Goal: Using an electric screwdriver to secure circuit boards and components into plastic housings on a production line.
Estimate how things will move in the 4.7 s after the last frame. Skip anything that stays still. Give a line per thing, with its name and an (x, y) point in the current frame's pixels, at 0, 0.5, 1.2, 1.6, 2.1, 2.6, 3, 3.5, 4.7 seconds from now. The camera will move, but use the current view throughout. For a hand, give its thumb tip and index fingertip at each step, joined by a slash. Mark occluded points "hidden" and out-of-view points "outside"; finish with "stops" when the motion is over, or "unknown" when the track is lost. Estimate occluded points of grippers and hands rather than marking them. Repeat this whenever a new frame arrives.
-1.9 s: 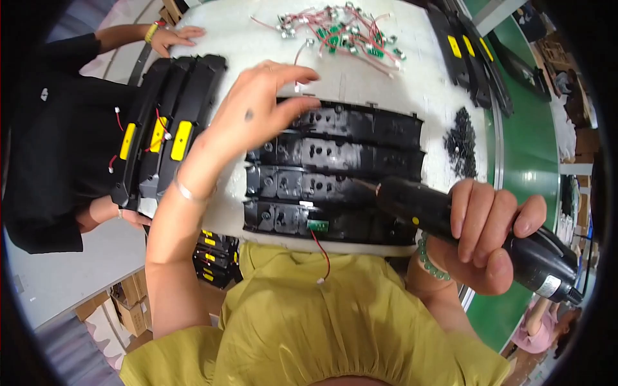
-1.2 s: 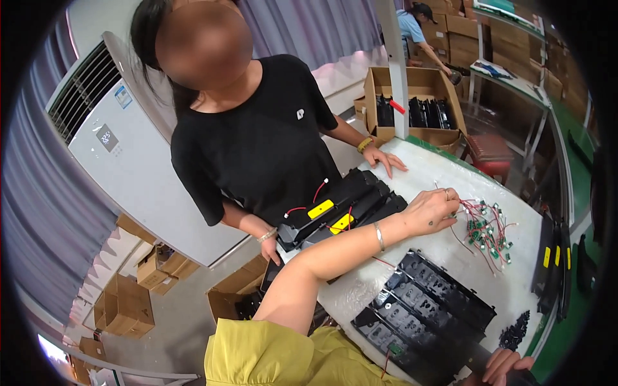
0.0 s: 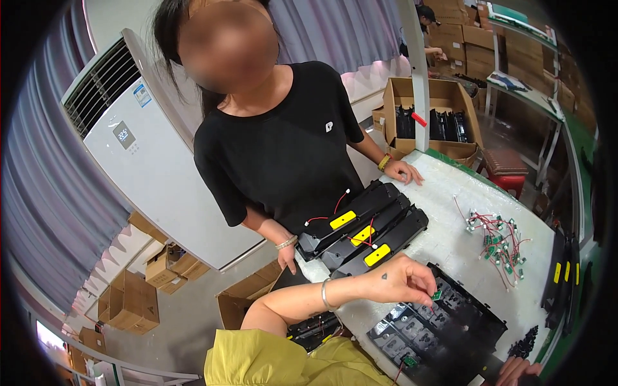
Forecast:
black electric screwdriver: (502, 372) (502, 368) (498, 365) (498, 366) (498, 363) outside (488, 385) (473, 380) (451, 369)
green circuit board with red wire: (436, 295) (422, 331) (416, 335) (419, 335) (418, 334) (396, 318) (425, 331) (433, 338) hidden
left hand: (428, 302)/(428, 295) (409, 337)/(419, 329) (406, 339)/(415, 333) (408, 339)/(414, 336) (408, 337)/(413, 334) (385, 320)/(396, 318) (411, 335)/(416, 332) (420, 339)/(424, 338) (415, 343)/(419, 342)

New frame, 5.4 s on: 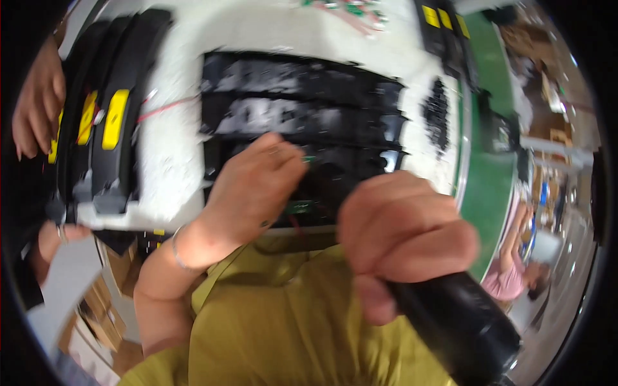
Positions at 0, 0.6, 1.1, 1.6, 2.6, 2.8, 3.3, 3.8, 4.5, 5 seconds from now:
black electric screwdriver: (406, 261) (507, 169) (511, 183) (511, 214) (482, 256) (483, 243) (480, 233) (473, 224) (471, 222) (477, 242)
left hand: (285, 179)/(293, 173) (291, 172)/(299, 161) (335, 169)/(345, 155) (402, 164)/(409, 156) (347, 149)/(346, 142) (338, 145)/(342, 136) (303, 147)/(309, 120) (286, 149)/(286, 128) (279, 141)/(278, 125) (264, 142)/(268, 128)
right hand: (351, 311)/(403, 268) (509, 154)/(519, 147) (524, 180)/(535, 167) (546, 243)/(560, 220) (505, 276)/(539, 252) (496, 264)/(532, 238) (492, 253)/(529, 225) (489, 243)/(526, 216) (491, 239)/(520, 210) (491, 263)/(517, 214)

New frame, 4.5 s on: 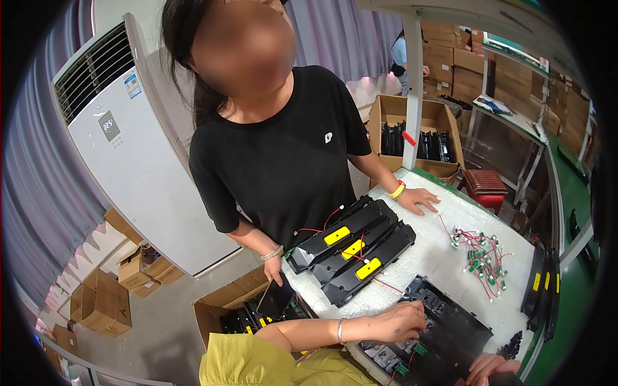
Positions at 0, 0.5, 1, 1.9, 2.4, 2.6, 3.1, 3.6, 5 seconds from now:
black electric screwdriver: (478, 367) (479, 378) (468, 370) (449, 356) (467, 352) (528, 356) (533, 370) hidden hidden
left hand: (415, 337)/(421, 329) (411, 332)/(418, 326) (415, 344)/(426, 336) (409, 351)/(428, 341) (411, 349)/(429, 340) (408, 348)/(420, 343) (417, 346)/(428, 339) (492, 366)/(500, 359) (495, 368)/(497, 368)
right hand: (486, 378)/(504, 365) (481, 381)/(504, 371) (469, 379)/(495, 365) (439, 363)/(464, 353) (456, 359)/(479, 341) (540, 350)/(555, 333) (537, 359)/(547, 352) unknown

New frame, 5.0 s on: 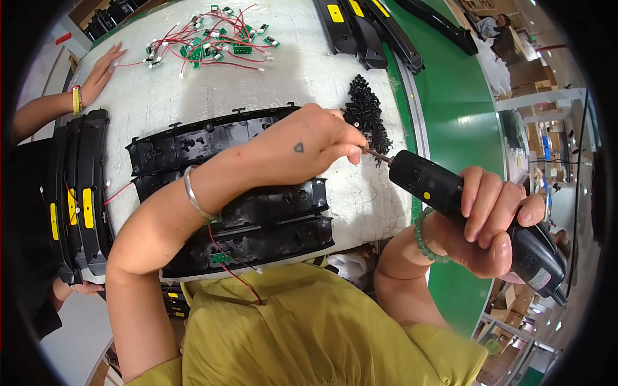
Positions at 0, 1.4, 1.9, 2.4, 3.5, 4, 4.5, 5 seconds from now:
black electric screwdriver: (473, 207) (210, 300) (197, 297) (190, 295) (201, 290) (222, 295) (264, 280) (375, 235)
left hand: (358, 153)/(362, 148) (201, 210)/(196, 204) (207, 211)/(205, 204) (209, 213)/(206, 207) (204, 211)/(202, 204) (203, 217)/(204, 209) (176, 189)/(183, 176) (307, 104)/(313, 87)
right hand: (500, 243)/(529, 222) (223, 332)/(217, 311) (213, 332)/(194, 314) (192, 332)/(199, 315) (214, 366)/(214, 363) outside/(261, 385) (292, 369)/(350, 359) (416, 277)/(460, 235)

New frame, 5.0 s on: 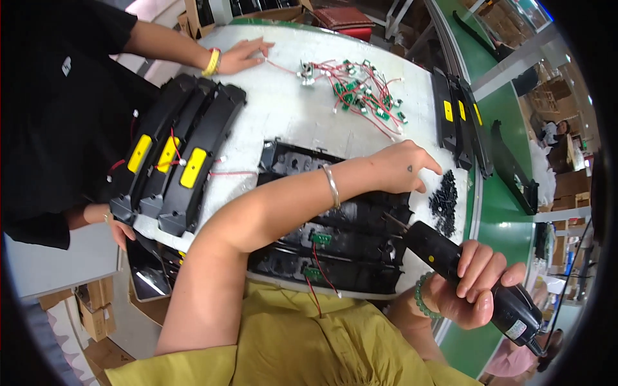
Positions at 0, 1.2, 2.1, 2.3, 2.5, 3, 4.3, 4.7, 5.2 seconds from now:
black electric screwdriver: (468, 275) (477, 262) (467, 259) (465, 256) (464, 253) (470, 260) (414, 235) (400, 230) (385, 244)
green circuit board with red wire: (306, 69) (322, 47) (355, 107) (353, 113) (346, 119) (337, 163) (333, 205) (335, 207) (338, 208)
left hand: (421, 182)/(429, 171) (316, 56)/(320, 38) (349, 112)/(347, 105) (344, 120)/(342, 115) (336, 124)/(337, 118) (326, 160)/(329, 151) (316, 206)/(316, 209) (319, 209)/(320, 208) (324, 209)/(323, 209)
right hand: (484, 298)/(506, 281) (490, 271)/(504, 259) (490, 266)/(505, 256) (490, 264)/(502, 255) (488, 262)/(501, 253) (483, 282)/(494, 264) (413, 249)/(436, 210) (402, 243)/(423, 206) (347, 243)/(385, 226)

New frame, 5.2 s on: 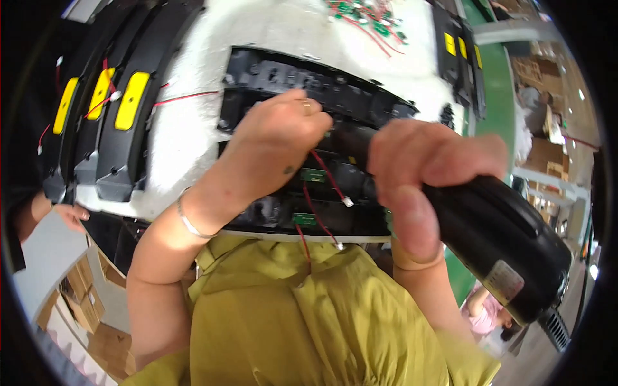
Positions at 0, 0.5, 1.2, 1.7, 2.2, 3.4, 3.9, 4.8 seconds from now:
black electric screwdriver: (449, 198) (514, 183) (514, 221) (511, 237) (510, 237) (451, 166) (429, 160) (482, 234)
green circuit board with red wire: (325, 134) (314, 127) (307, 125) (307, 125) (307, 125) (313, 126) (307, 126) hidden
left hand: (306, 135)/(306, 135) (308, 133)/(308, 126) (409, 162)/(423, 145) (432, 170)/(431, 165) (424, 168)/(422, 164) (294, 129)/(294, 117) (294, 126)/(288, 125) (306, 114)/(328, 127)
right hand: (386, 193)/(444, 169) (508, 164)/(520, 154) (531, 234)/(548, 216) (533, 267)/(548, 251) (532, 272)/(550, 254) (446, 167)/(468, 120) (377, 159)/(428, 120) (529, 338)/(566, 296)

